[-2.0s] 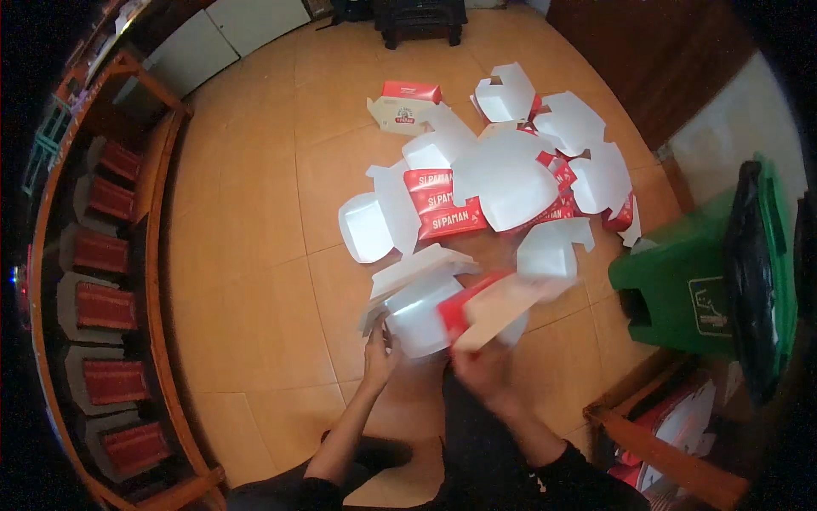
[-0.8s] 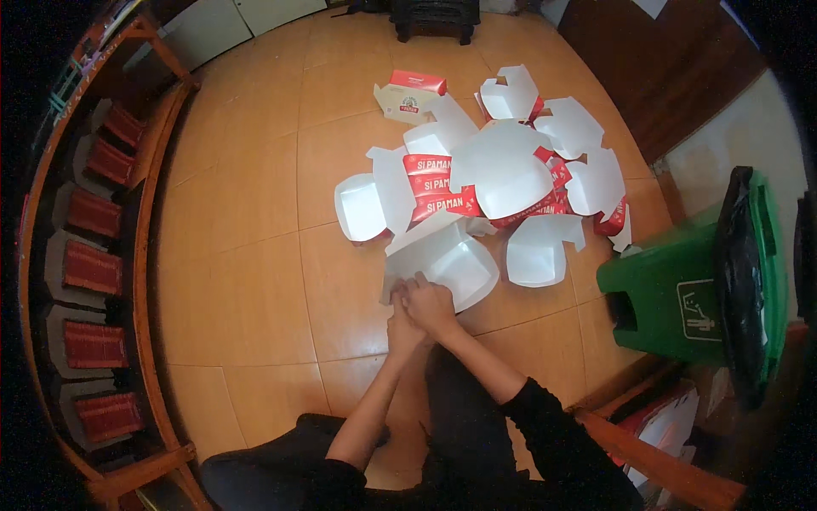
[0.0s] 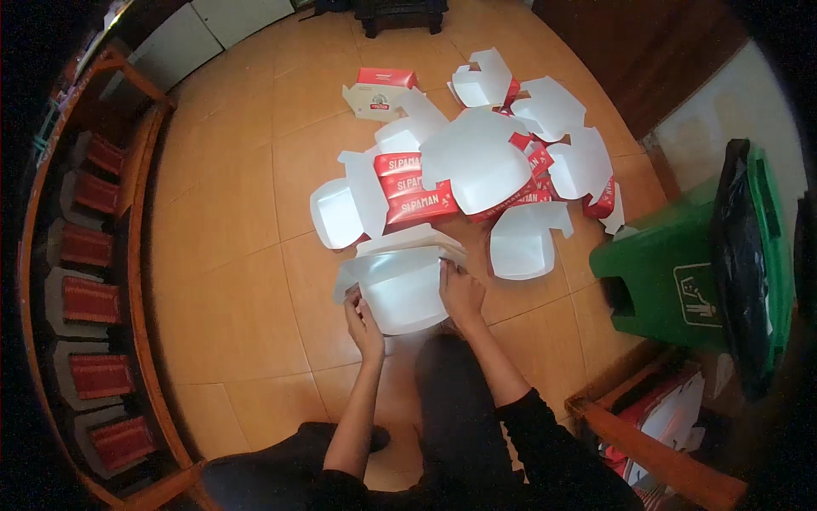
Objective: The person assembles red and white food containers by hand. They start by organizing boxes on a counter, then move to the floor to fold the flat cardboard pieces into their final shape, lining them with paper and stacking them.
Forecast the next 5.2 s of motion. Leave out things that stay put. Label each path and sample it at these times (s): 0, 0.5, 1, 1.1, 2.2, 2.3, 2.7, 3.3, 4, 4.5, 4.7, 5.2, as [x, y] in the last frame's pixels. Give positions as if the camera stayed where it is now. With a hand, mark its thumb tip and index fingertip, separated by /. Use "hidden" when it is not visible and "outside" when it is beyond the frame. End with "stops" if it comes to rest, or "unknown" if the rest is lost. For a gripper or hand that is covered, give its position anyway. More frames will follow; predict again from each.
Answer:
stack of nested red and white boxes: [403, 289] [411, 295] [414, 278] [412, 285] [422, 257] [431, 251] [425, 262] [403, 296] [409, 302] [405, 298] [398, 270] [424, 296]
red and white food box: [523, 243] [522, 243] [454, 316] [416, 311] [419, 261] [430, 255] [421, 269] [396, 302] [404, 304] [396, 300] hidden hidden
red and white food box: [480, 164] [480, 164] [480, 164] [480, 164] [480, 164] [480, 164] [480, 164] [480, 164] [480, 164] [560, 165] [407, 325] [424, 293]
left hand: [362, 302]/[359, 292] [380, 314]/[372, 296] [398, 322]/[383, 294] [402, 321]/[386, 294] [424, 312]/[391, 284] [428, 304]/[397, 276] [409, 304]/[372, 286] [365, 308]/[359, 295] [360, 306]/[359, 304] [375, 330]/[364, 303] [380, 322]/[370, 300] [393, 325]/[378, 304]
right hand: [442, 266]/[448, 266] [490, 250]/[499, 247] [416, 336]/[419, 331] [384, 347]/[387, 341] [391, 286]/[402, 278] [395, 279]/[407, 275] [393, 291]/[400, 282] [442, 272]/[452, 273] [506, 208]/[508, 204] [543, 208]/[539, 196] [458, 295]/[447, 279] [458, 274]/[456, 260]

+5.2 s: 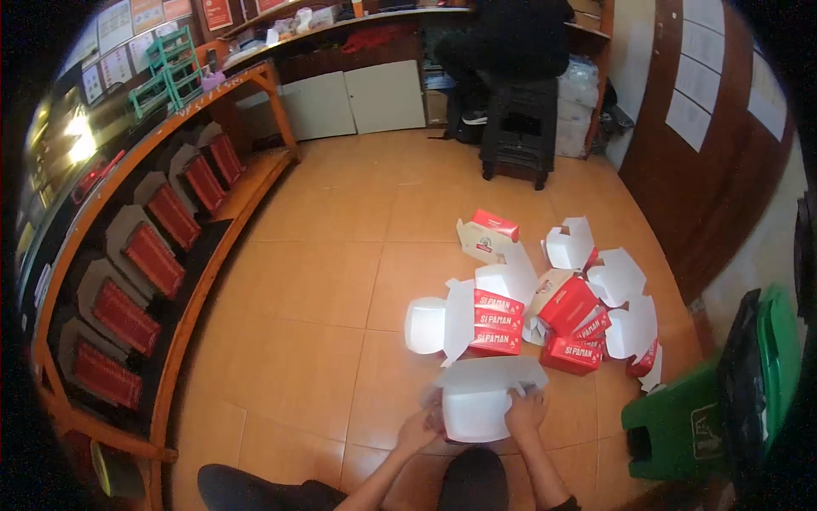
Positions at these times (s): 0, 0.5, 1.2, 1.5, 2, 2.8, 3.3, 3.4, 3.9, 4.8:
stack of nested red and white boxes: [477, 411] [486, 393] [487, 395] [463, 399] [457, 408] [463, 414] [461, 408] [458, 410] [447, 405] [443, 410]
red and white food box: [483, 406] [489, 391] [485, 396] [462, 394] [457, 404] [467, 413] [465, 406] [462, 409] [440, 374] hidden
red and white food box: [588, 327] [588, 327] [588, 327] [588, 327] [588, 327] [588, 327] [541, 399] [546, 415] [556, 443] [456, 422]
red and white food box: [578, 347] [578, 347] [578, 347] [578, 347] [578, 347] [578, 347] [537, 405] [533, 422] [544, 433] [544, 433]
red and white food box: [571, 358] [571, 358] [571, 358] [571, 358] [571, 358] [558, 348] [535, 411] [532, 429] [525, 431] [525, 431]
red food box with tan lid: [564, 301] [564, 301] [564, 301] [564, 301] [564, 301] [564, 301] [548, 336] [548, 350] stops
left hand: [442, 427]/[435, 408] [451, 427]/[439, 409] [458, 428]/[440, 402] [445, 422]/[432, 395] [419, 385]/[417, 394] [427, 416]/[420, 405] [419, 424]/[430, 399] [418, 428]/[431, 400] [409, 413]/[414, 385] [432, 450]/[424, 428]
right hand: [512, 400]/[513, 389] [447, 418]/[456, 409] [442, 407]/[453, 407] [466, 404]/[484, 398] [499, 397]/[503, 399] [566, 361]/[564, 351] [558, 385]/[566, 378] [572, 388]/[586, 382] [576, 457]/[577, 461] [504, 417]/[501, 396]

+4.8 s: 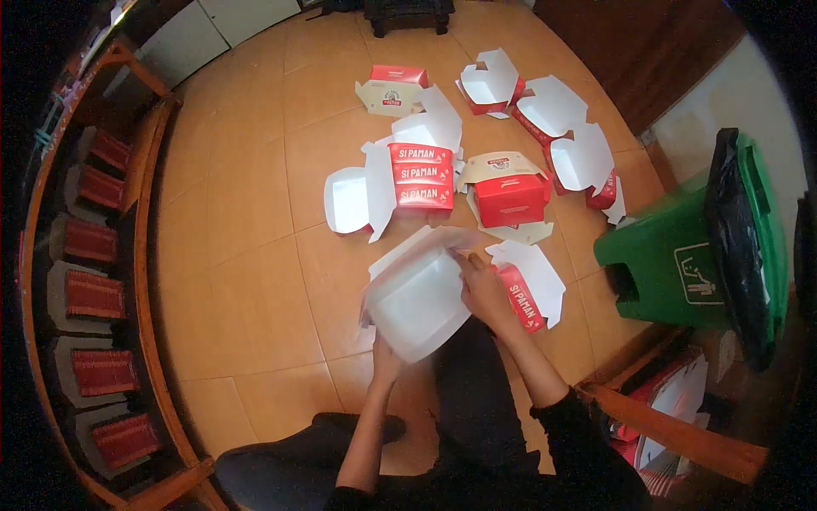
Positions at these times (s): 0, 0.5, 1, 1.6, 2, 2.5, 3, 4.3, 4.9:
stack of nested red and white boxes: [406, 287] [411, 281] [435, 281] [422, 287] [423, 288] [424, 288] [415, 297] [437, 288] [433, 289]
red and white food box: [421, 300] [426, 287] [441, 281] [423, 288] [427, 290] [427, 289] hidden hidden hidden
red and white food box: [523, 294] [523, 294] [523, 294] [523, 294] [528, 292] [553, 274] [414, 283] [435, 285] [428, 286]
left hand: [410, 336]/[394, 315] [413, 328]/[391, 304] [419, 339]/[395, 316] [392, 318]/[382, 299] [391, 315]/[382, 297] [391, 314]/[386, 287] [393, 320]/[375, 293] [409, 334]/[382, 303] [402, 315]/[394, 292]
right hand: [472, 280]/[461, 256] [451, 284]/[454, 262] [399, 321]/[409, 310] [454, 258]/[457, 251] [545, 306]/[542, 310] [525, 308]/[528, 292] [469, 268]/[457, 255] [384, 304]/[390, 298] [469, 251]/[480, 246]

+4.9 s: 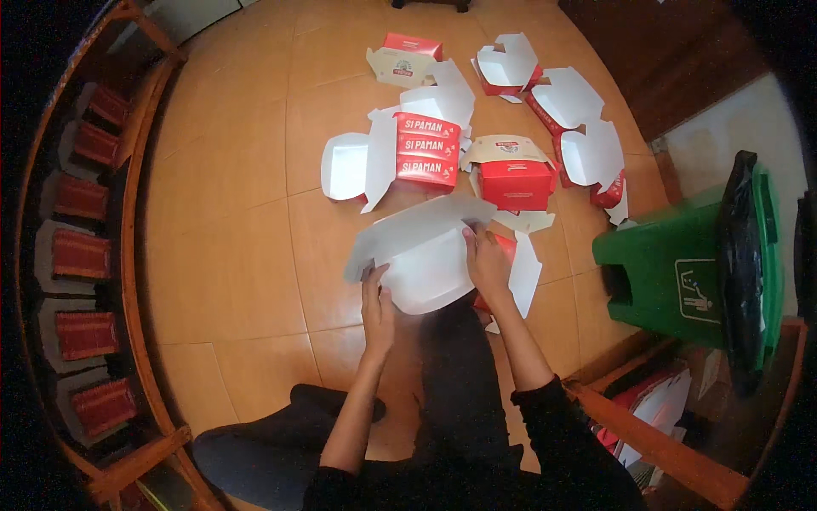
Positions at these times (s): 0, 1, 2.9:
red and white food box: [513, 271] [550, 270] [419, 262]
right hand: [469, 233]/[479, 229] [514, 288]/[509, 282] [465, 244]/[472, 240]

